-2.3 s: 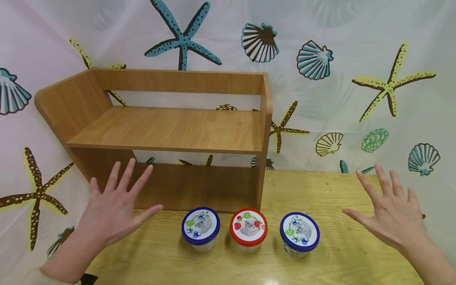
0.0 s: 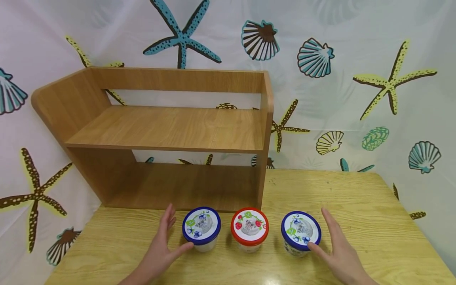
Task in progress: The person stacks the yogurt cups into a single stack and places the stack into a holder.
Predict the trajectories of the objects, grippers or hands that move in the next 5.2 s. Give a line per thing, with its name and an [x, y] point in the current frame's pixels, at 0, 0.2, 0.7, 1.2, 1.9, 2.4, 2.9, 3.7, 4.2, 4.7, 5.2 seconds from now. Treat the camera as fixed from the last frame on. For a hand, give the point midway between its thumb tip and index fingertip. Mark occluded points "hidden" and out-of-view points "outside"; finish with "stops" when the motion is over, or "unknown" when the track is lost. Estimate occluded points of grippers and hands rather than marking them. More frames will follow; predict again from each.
blue-lidded yogurt cup: [300, 234] [300, 234] [300, 234] [300, 233] [300, 233] [300, 233] [300, 233] [300, 222] [281, 210] [259, 201] [245, 191]
left hand: [176, 214] [178, 215] [182, 218] [183, 218] stops
right hand: [294, 214] [293, 216] [287, 220] [285, 222] [285, 220] [285, 220] [285, 220] [286, 208] [269, 198] [249, 188] [237, 180]

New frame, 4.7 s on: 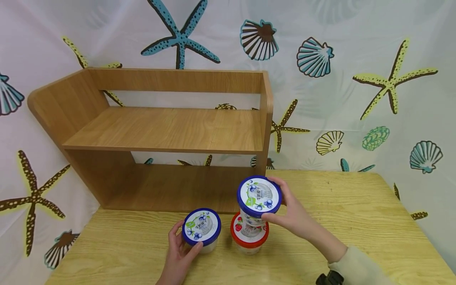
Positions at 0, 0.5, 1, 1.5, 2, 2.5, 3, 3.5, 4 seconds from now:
blue-lidded yogurt cup: [259, 202] [245, 193] [237, 190] [229, 193] [219, 199] [207, 207] [200, 212] stops
right hand: [248, 189] [236, 181] [228, 180] [220, 181] [212, 186] [202, 192] [195, 197] [199, 194] [222, 192]

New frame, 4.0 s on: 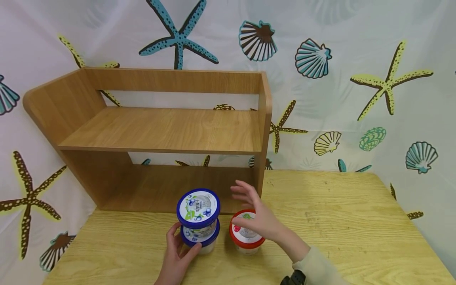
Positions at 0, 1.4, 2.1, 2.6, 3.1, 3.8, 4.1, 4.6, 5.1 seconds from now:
red-lidded yogurt cup: [248, 233] [248, 233] [248, 231] [248, 231] [252, 228] [258, 210] [256, 198] [242, 184] [222, 177]
right hand: [221, 193] [241, 215] [238, 218] [237, 218] [241, 213] [247, 195] [246, 185] [233, 171] [215, 163]

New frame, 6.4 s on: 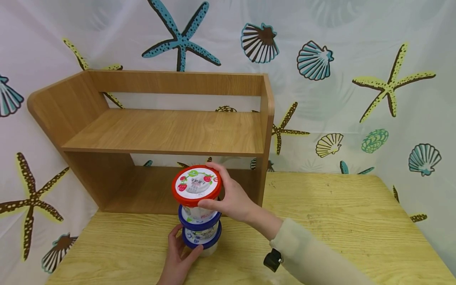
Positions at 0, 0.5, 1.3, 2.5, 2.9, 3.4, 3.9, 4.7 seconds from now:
right hand: [192, 177] [192, 176] [241, 143] [248, 113] stops

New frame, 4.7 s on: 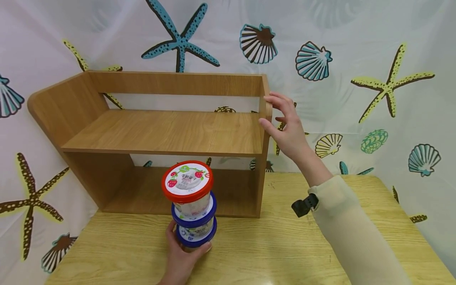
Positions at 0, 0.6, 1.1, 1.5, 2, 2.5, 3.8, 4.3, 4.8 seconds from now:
blue-lidded yogurt cup: [197, 237] [181, 228] [169, 213] [159, 197] [152, 174] [152, 155] [164, 138] [170, 133] [176, 127]
red-lidded yogurt cup: [189, 189] [169, 172] [149, 145] [134, 121] [120, 88] [122, 64] [143, 52] [152, 49] [161, 46]
blue-lidded yogurt cup: [195, 219] [177, 207] [162, 185] [150, 166] [141, 138] [141, 117] [156, 100] [164, 95] [170, 91]
left hand: [185, 220] [170, 211] [158, 194] [149, 178] [141, 156] [141, 138] [154, 121] [160, 117] [167, 112]

